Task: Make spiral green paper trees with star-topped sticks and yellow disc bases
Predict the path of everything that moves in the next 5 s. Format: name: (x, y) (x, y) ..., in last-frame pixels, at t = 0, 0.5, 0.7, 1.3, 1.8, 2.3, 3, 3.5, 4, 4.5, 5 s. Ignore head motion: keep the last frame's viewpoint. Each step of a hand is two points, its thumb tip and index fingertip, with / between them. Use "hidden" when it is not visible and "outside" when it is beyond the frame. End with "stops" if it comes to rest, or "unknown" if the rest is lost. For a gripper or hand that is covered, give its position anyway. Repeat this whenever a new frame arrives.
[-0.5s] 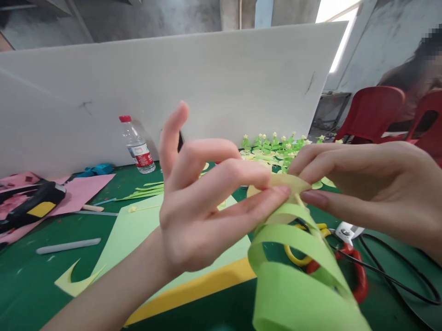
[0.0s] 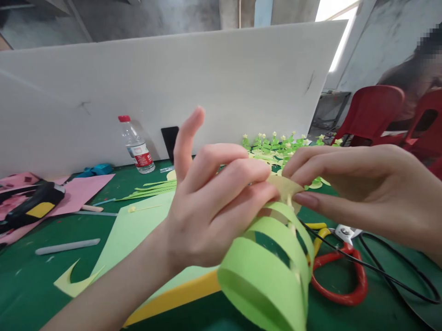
green spiral paper tree with star and yellow base: (273, 253) (287, 255) (305, 254) (321, 245) (295, 238) (307, 249) (329, 250) stops
left hand: (267, 189)/(271, 204) (266, 197)/(275, 223) (267, 194)/(271, 210) (247, 170)/(246, 178) (259, 185)/(278, 187) (284, 197)/(278, 202) (275, 195)/(273, 205) (269, 198)/(276, 207) (275, 201)/(274, 212) (279, 202)/(280, 210) (269, 200)/(279, 210)
right hand: (286, 200)/(299, 214) (278, 198)/(286, 215) (280, 195)/(289, 215) (289, 182)/(299, 200) (279, 189)/(285, 201) (287, 192)/(292, 206) (293, 194)/(300, 206) (292, 196)/(301, 208) (294, 196)/(303, 208) (292, 194)/(300, 206) (296, 193)/(306, 207)

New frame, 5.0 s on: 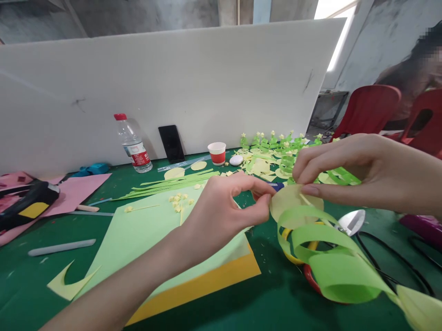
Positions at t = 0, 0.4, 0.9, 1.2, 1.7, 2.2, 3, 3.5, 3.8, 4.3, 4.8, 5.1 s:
green spiral paper tree with star and yellow base: (330, 250) (326, 251) (302, 250) (306, 257) (316, 266) (314, 266) (314, 266) (309, 268) (309, 269) (311, 267) (318, 268) (314, 268)
left hand: (269, 198)/(279, 209) (259, 182)/(263, 193) (284, 206)/(283, 205) (284, 205)/(280, 214) (280, 210)/(284, 220) (281, 211)/(280, 221) (284, 214)/(287, 221) (284, 213)/(287, 222) (281, 217)/(286, 223) (293, 216)/(288, 224) (287, 214)/(290, 226) (288, 216)/(292, 224)
right hand: (297, 192)/(307, 206) (296, 192)/(309, 206) (283, 200)/(291, 211) (286, 204)/(293, 214) (290, 209)/(295, 219) (291, 209)/(295, 221) (289, 210)/(294, 221) (289, 210)/(294, 221) (291, 210)/(296, 223) (289, 207)/(298, 223) (293, 209)/(300, 224) (295, 209)/(302, 223)

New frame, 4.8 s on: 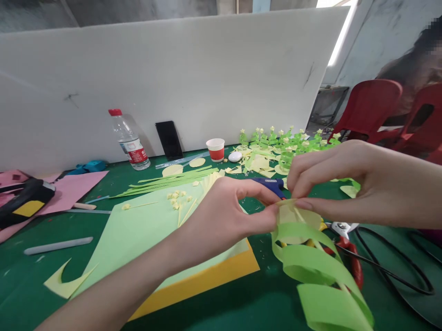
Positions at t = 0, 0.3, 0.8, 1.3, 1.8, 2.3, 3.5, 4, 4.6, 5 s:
green spiral paper tree with star and yellow base: (316, 266) (312, 266) (309, 263) (319, 251) (274, 187) (271, 172) (240, 202) (205, 237) (201, 235) (193, 239)
left hand: (284, 211)/(287, 223) (286, 212)/(290, 221) (289, 206)/(285, 222) (269, 190)/(270, 203) (249, 171)/(265, 185) (253, 175)/(257, 195) (203, 199)/(207, 216) (181, 242)/(185, 263) (196, 261)/(200, 257) (196, 256)/(198, 267)
right hand: (291, 205)/(298, 220) (292, 205)/(300, 219) (290, 205)/(301, 221) (301, 193)/(312, 209) (267, 181)/(275, 191) (266, 175)/(267, 180) (242, 199)/(246, 199) (215, 231)/(216, 226) (223, 249)/(223, 252) (194, 212)/(196, 216)

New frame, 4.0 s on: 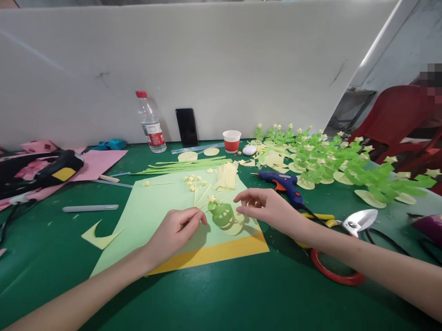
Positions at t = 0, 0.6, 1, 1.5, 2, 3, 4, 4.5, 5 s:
green spiral paper tree with star and yellow base: (224, 214) (219, 213) (212, 215) (208, 221) (224, 196) (232, 207) stops
left hand: (203, 215)/(204, 233) (216, 232)/(217, 231) (216, 229)/(214, 239) (212, 237)/(211, 255) (213, 240)/(214, 254) (228, 251)/(236, 229) (235, 253)/(243, 227) (234, 251)/(246, 222) (223, 244)/(237, 233)
right hand: (235, 209)/(234, 206) (238, 227)/(238, 230) (214, 192)/(216, 196) (183, 217)/(188, 209) (219, 186)/(229, 191) (231, 200)/(236, 204) (235, 202)/(235, 196) (252, 218)/(248, 213) (255, 221)/(255, 219)

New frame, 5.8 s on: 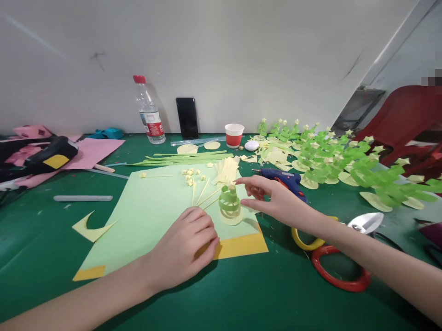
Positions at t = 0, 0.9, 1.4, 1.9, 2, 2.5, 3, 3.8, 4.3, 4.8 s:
green spiral paper tree with star and yellow base: (230, 203) (230, 205) (220, 206) (217, 211) (219, 211) (221, 215) (220, 213) (219, 216) (229, 230) (244, 235)
yellow paper disc: (212, 144) (212, 144) (212, 144) (212, 144) (212, 144) (211, 146) (211, 145) (227, 158) (238, 197) (238, 197)
left hand: (218, 238)/(218, 249) (219, 242)/(223, 228) (213, 232)/(233, 227) (207, 225)/(222, 219) (207, 228)/(222, 221) (211, 226)/(225, 222) (210, 226)/(224, 224) (211, 218)/(217, 216) (221, 218)/(221, 214) (249, 232)/(247, 228)
right hand: (240, 199)/(233, 186) (228, 192)/(236, 192) (220, 183)/(221, 187) (202, 150)/(204, 147) (202, 150)/(204, 148) (207, 150)/(209, 147) (208, 146)/(212, 143) (226, 152)/(228, 152) (255, 184)/(254, 178) (290, 194)/(296, 195)

